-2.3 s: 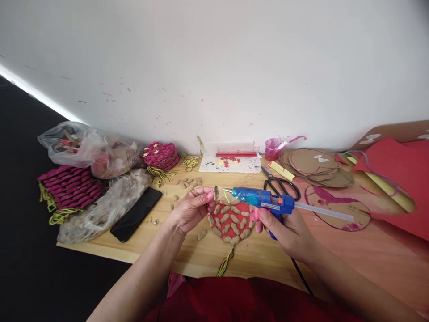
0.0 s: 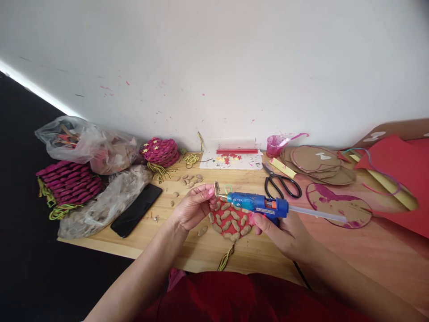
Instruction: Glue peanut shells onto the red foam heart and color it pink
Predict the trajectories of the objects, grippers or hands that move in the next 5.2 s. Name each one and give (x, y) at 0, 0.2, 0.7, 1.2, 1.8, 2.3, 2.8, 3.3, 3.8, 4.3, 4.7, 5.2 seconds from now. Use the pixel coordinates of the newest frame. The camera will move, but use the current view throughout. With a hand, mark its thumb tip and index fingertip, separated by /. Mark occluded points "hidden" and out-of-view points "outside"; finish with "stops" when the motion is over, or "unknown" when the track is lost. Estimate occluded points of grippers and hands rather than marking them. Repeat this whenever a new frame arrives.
blue hot glue gun: (259, 205) (259, 201) (266, 182) (264, 182) stops
peanut shell: (217, 189) (216, 187) (243, 203) hidden hidden hidden hidden hidden hidden hidden hidden hidden
left hand: (217, 191)/(212, 197) (216, 190)/(211, 196) (241, 204)/(245, 203) (237, 199)/(239, 203) (238, 200)/(239, 203) (239, 200)/(239, 203) (239, 200)/(239, 203) (239, 201)/(239, 203) (237, 201)/(242, 202) (235, 203)/(240, 204) (237, 200)/(240, 202) (239, 201)/(241, 204)
right hand: (252, 215)/(254, 225) (252, 210)/(256, 220) (259, 185)/(256, 193) (258, 186)/(254, 192) (258, 186)/(252, 190) (258, 186)/(251, 189) (257, 186)/(252, 191) stops

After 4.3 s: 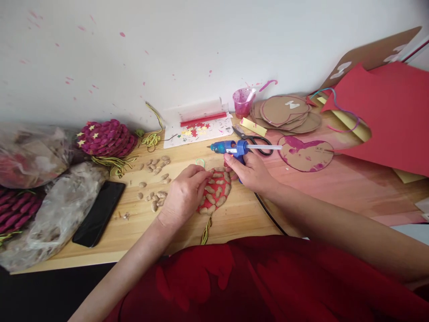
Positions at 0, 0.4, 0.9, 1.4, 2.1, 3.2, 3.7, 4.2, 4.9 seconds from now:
left hand: (206, 176)/(213, 176) (208, 173)/(213, 173) (211, 173)/(215, 175) (205, 173)/(215, 171) (214, 188)/(219, 183) (216, 187)/(220, 179) stops

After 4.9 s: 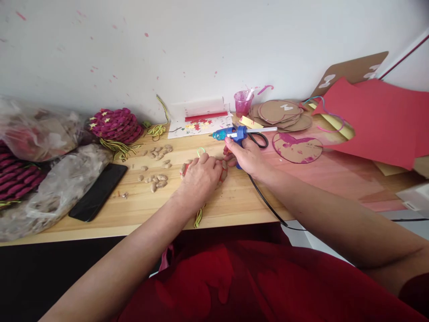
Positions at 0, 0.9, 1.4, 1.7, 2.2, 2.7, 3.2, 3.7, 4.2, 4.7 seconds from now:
left hand: (217, 172)/(217, 169) (215, 170)/(217, 169) (213, 177)/(217, 170) (215, 172)/(218, 173) (202, 163)/(215, 161) (208, 175)/(219, 168) (208, 171)/(218, 169) (214, 166)/(213, 170) stops

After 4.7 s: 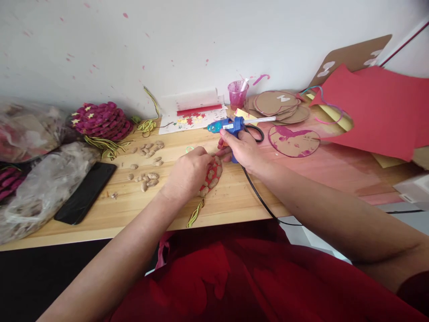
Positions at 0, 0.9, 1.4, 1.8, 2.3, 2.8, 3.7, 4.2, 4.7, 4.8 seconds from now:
blue hot glue gun: (227, 126) (229, 114) (222, 127) stops
left hand: (207, 163)/(212, 165) (187, 134)/(186, 136) stops
right hand: (217, 126)/(220, 141) (222, 121)/(218, 139) (215, 136)/(217, 149) (214, 137)/(219, 153) (213, 136)/(217, 151) (214, 136)/(217, 152) (214, 138)/(218, 152) stops

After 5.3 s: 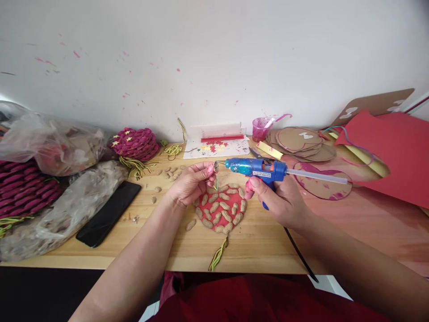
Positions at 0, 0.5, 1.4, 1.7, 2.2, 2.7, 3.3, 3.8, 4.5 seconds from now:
blue hot glue gun: (257, 168) (257, 170) (253, 174) (253, 175) (253, 176) (254, 175) (252, 173) (255, 164) (253, 164)
peanut shell: (216, 167) (216, 167) (212, 163) (212, 163) (212, 163) (211, 163) (211, 162) (236, 194) hidden
left hand: (217, 170)/(213, 170) (217, 169)/(214, 170) (213, 167)/(210, 165) (214, 167)/(212, 165) (213, 167)/(210, 165) (213, 167)/(210, 165) (212, 165)/(209, 164) (235, 193)/(239, 195) (237, 199)/(242, 199)
right hand: (250, 178)/(250, 191) (250, 180)/(250, 192) (246, 185)/(248, 196) (246, 185)/(247, 196) (245, 187)/(248, 197) (245, 186)/(248, 195) (244, 184)/(247, 190) (243, 168)/(244, 176) (243, 168)/(244, 176)

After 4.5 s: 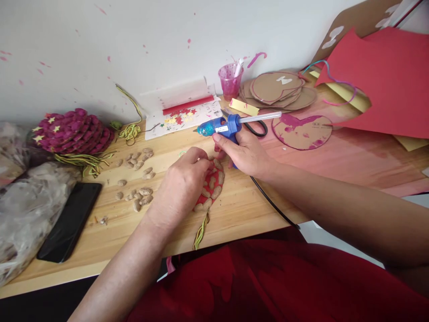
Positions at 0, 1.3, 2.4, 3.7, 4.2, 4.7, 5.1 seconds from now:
left hand: (211, 173)/(217, 171) (196, 165)/(207, 163) (206, 167)/(215, 172) (204, 197)/(206, 188) (202, 181)/(203, 182) stops

